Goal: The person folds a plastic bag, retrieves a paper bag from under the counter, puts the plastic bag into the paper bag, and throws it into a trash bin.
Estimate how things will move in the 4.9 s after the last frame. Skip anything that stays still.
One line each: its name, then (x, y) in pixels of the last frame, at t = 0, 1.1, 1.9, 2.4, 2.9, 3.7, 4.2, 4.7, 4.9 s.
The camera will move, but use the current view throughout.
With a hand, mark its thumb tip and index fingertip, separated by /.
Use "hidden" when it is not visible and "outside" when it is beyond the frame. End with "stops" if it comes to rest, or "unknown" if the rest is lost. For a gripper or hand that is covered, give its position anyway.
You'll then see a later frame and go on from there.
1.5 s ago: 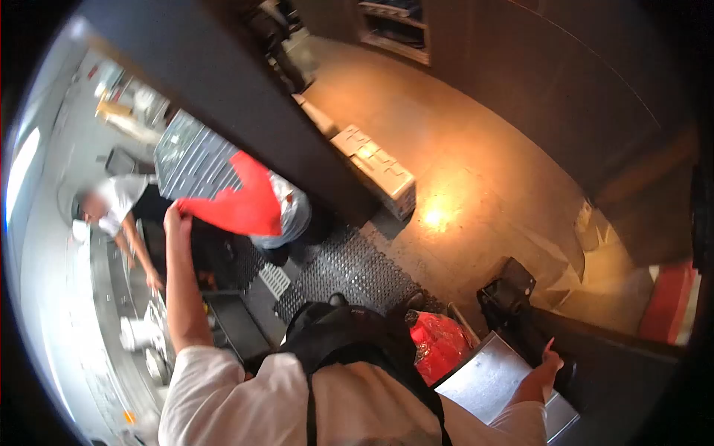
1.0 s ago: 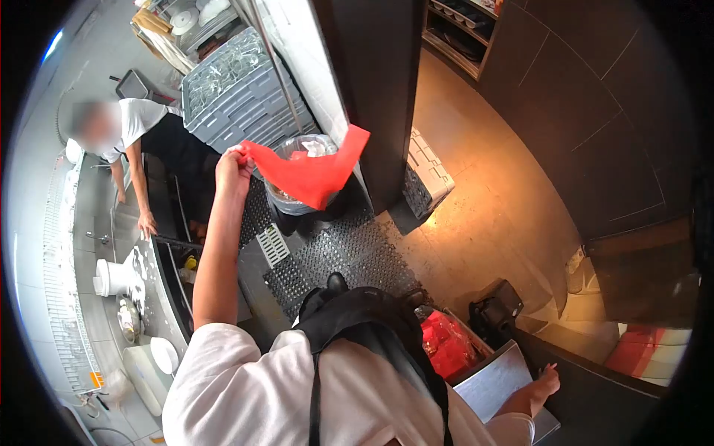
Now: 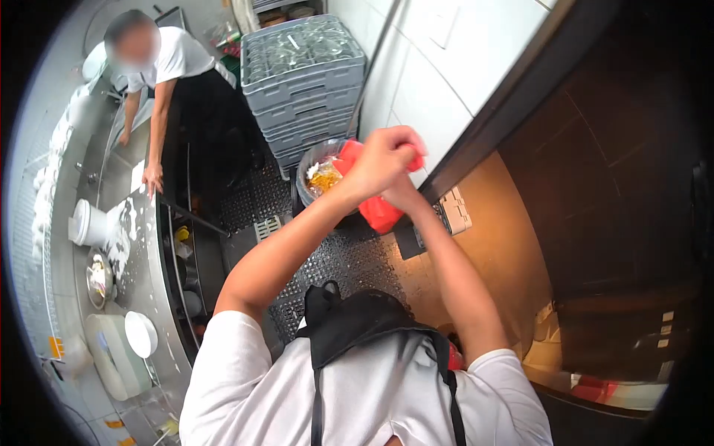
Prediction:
red plastic bag: (375, 201) (289, 147) (341, 93) (256, 151) (260, 199) (288, 213) (254, 209) (228, 265) (202, 296)
left hand: (406, 149)/(414, 145) (292, 130)/(296, 120) (311, 90)/(311, 85) (255, 156)/(251, 154) (260, 209)/(258, 203) (278, 209)/(274, 207) (252, 199)/(236, 201) (214, 240)/(213, 239) (199, 271)/(190, 273)
right hand: (363, 177)/(370, 151) (298, 104)/(286, 101) (302, 91)/(293, 100) (262, 152)/(261, 150) (275, 207)/(274, 200) (281, 204)/(275, 204) (254, 195)/(253, 193) (218, 242)/(215, 241) (202, 275)/(194, 274)

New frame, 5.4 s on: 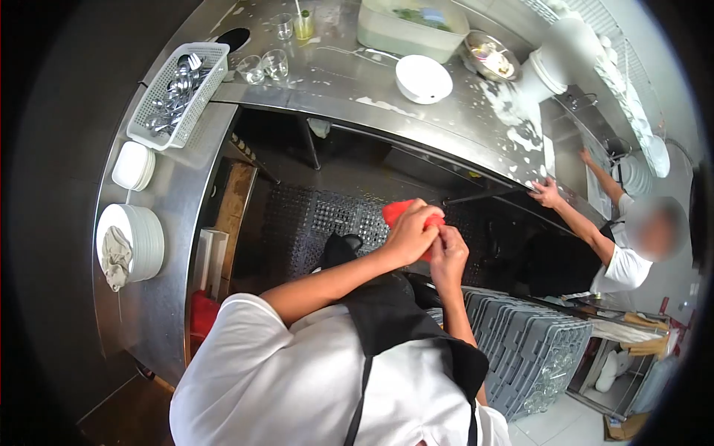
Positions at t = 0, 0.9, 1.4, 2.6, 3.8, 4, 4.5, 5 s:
red plastic bag: (404, 217) (353, 310) (296, 287) (332, 297) (257, 278) (238, 262) (230, 256) (248, 254)
left hand: (433, 226)/(437, 210) (358, 289)/(357, 291) (294, 269)/(294, 273) (205, 285)/(208, 283) (202, 314)/(202, 310) (201, 312)/(201, 310) (210, 311)/(209, 309) (215, 295)/(209, 293)
right hand: (439, 236)/(438, 230) (368, 299)/(363, 292) (305, 291)/(301, 270) (341, 303)/(345, 293) (261, 273)/(251, 268) (232, 250)/(231, 245) (223, 246)/(220, 238) (250, 252)/(247, 247)

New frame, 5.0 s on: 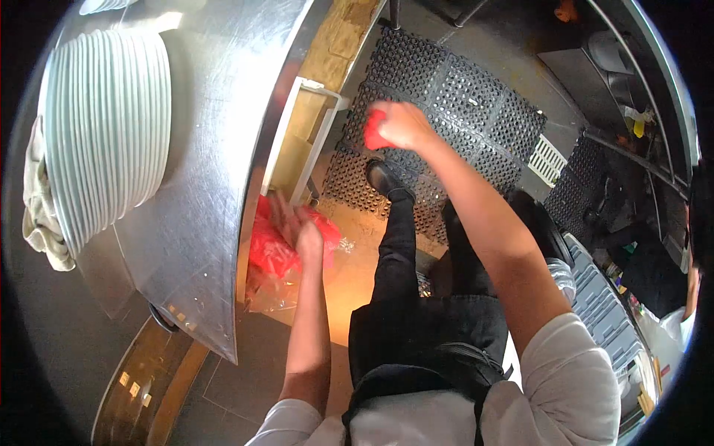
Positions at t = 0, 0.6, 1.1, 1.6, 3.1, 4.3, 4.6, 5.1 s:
red plastic bag: (376, 129) (490, 237) (499, 234) (491, 236) (485, 242) (481, 240) stops
left hand: (291, 200)/(278, 194) (306, 154)/(302, 163) (304, 152)/(291, 150) (310, 166)/(318, 145) (296, 171)/(293, 168) (307, 171)/(301, 166) (307, 170)/(306, 154) (308, 167)/(310, 155)
right hand: (383, 126)/(373, 114) (496, 233)/(490, 221) (507, 233)/(501, 221) (498, 234)/(491, 222) (493, 236)/(486, 226) (488, 236)/(481, 224) stops

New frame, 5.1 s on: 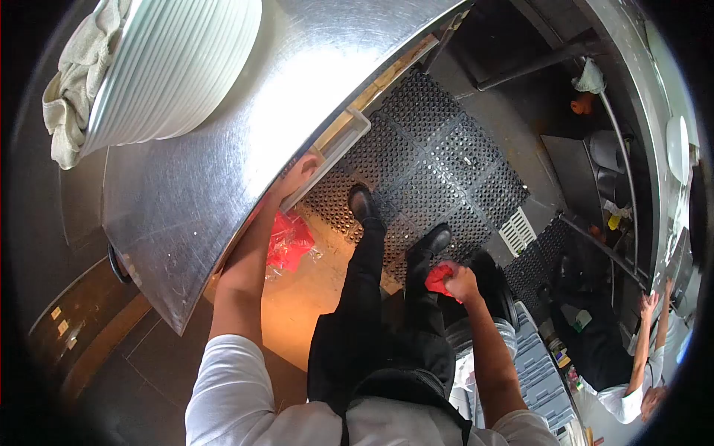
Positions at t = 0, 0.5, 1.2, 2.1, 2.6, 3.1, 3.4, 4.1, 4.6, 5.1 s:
red plastic bag: (440, 279) (443, 280) (440, 279) (436, 278) (438, 278) (416, 270) (409, 291) (455, 306) (474, 323) (531, 410)
brown paper bag: hidden hidden (314, 165) (317, 164) (315, 161) (302, 191) (384, 190) (461, 247) (482, 256) (572, 375)
left hand: (312, 170)/(317, 160) (313, 173)/(319, 159) (309, 165)/(307, 168) (301, 165)/(306, 164) (296, 163)/(298, 161) (295, 218)/(296, 214) (406, 262)/(405, 261) (318, 161)/(315, 150) (413, 243)/(403, 223) (564, 377)/(559, 376)
right hand: (447, 277)/(444, 266) (449, 279)/(444, 268) (446, 277)/(441, 266) (442, 275)/(437, 265) (444, 277)/(439, 266) (410, 265)/(413, 249) (406, 265)/(416, 262) (468, 287)/(473, 300) (491, 303)/(486, 305) (555, 405)/(548, 386)

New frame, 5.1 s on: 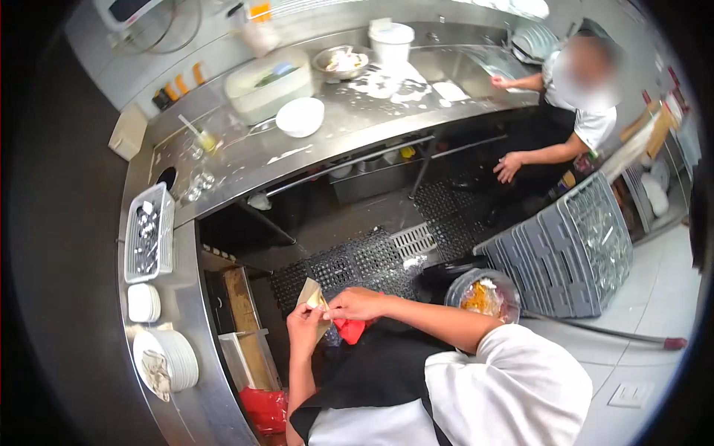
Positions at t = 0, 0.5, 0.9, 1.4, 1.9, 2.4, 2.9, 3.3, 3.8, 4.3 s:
red plastic bag: (350, 329) (404, 308) (407, 315) (394, 330) (409, 324) (448, 338) (423, 305) (392, 324) (392, 288) (415, 328)
brown paper bag: (314, 303) (354, 284) (393, 255) (396, 265) (395, 259) (398, 258) (412, 281) (381, 259) (413, 274) (409, 258)
left hand: (320, 307)/(321, 309) (334, 279)/(333, 285) (407, 284)/(398, 242) (390, 289)/(389, 281) (367, 256)/(373, 247) (384, 260)/(387, 249) (412, 278)/(408, 278) (408, 283)/(404, 284) (389, 280)/(396, 283) (380, 309)/(376, 309)
right hand: (328, 317)/(333, 315) (389, 286)/(392, 290) (403, 286)/(403, 288) (401, 303)/(403, 307) (430, 305)/(428, 308) (486, 308)/(472, 316) (437, 284)/(440, 285) (400, 305)/(405, 293) (398, 287)/(398, 280) (426, 332)/(425, 324)

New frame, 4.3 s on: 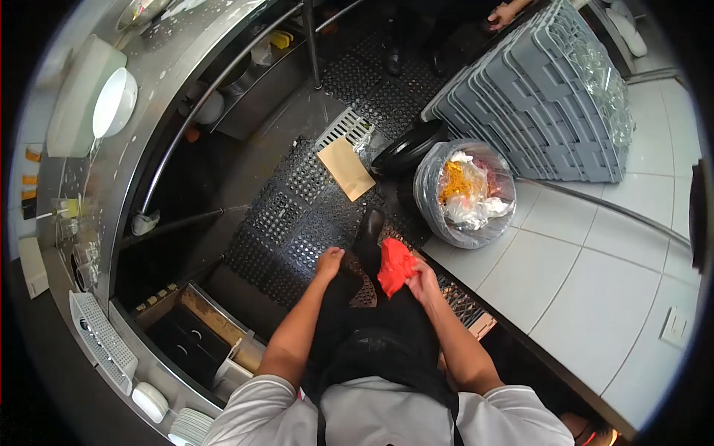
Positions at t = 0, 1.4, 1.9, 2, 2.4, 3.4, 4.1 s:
red plastic bag: (395, 265) (399, 223) (354, 181) (362, 230) (395, 279) hidden hidden
brown paper bag: (346, 168) (327, 140) (309, 190) (301, 202) (330, 235) (382, 285) (394, 264)
left hand: (342, 251)/(339, 250) (335, 151)/(339, 147) (293, 250)/(308, 235) (286, 275)/(295, 261) (362, 341)/(377, 334) (430, 399)/(444, 390) (320, 223)/(352, 209)
right hand: (412, 265)/(406, 254) (424, 220)/(421, 218) (428, 144)/(403, 134) (418, 183)/(395, 178) (396, 243)/(399, 245) (375, 295)/(365, 292) (412, 307)/(396, 300)

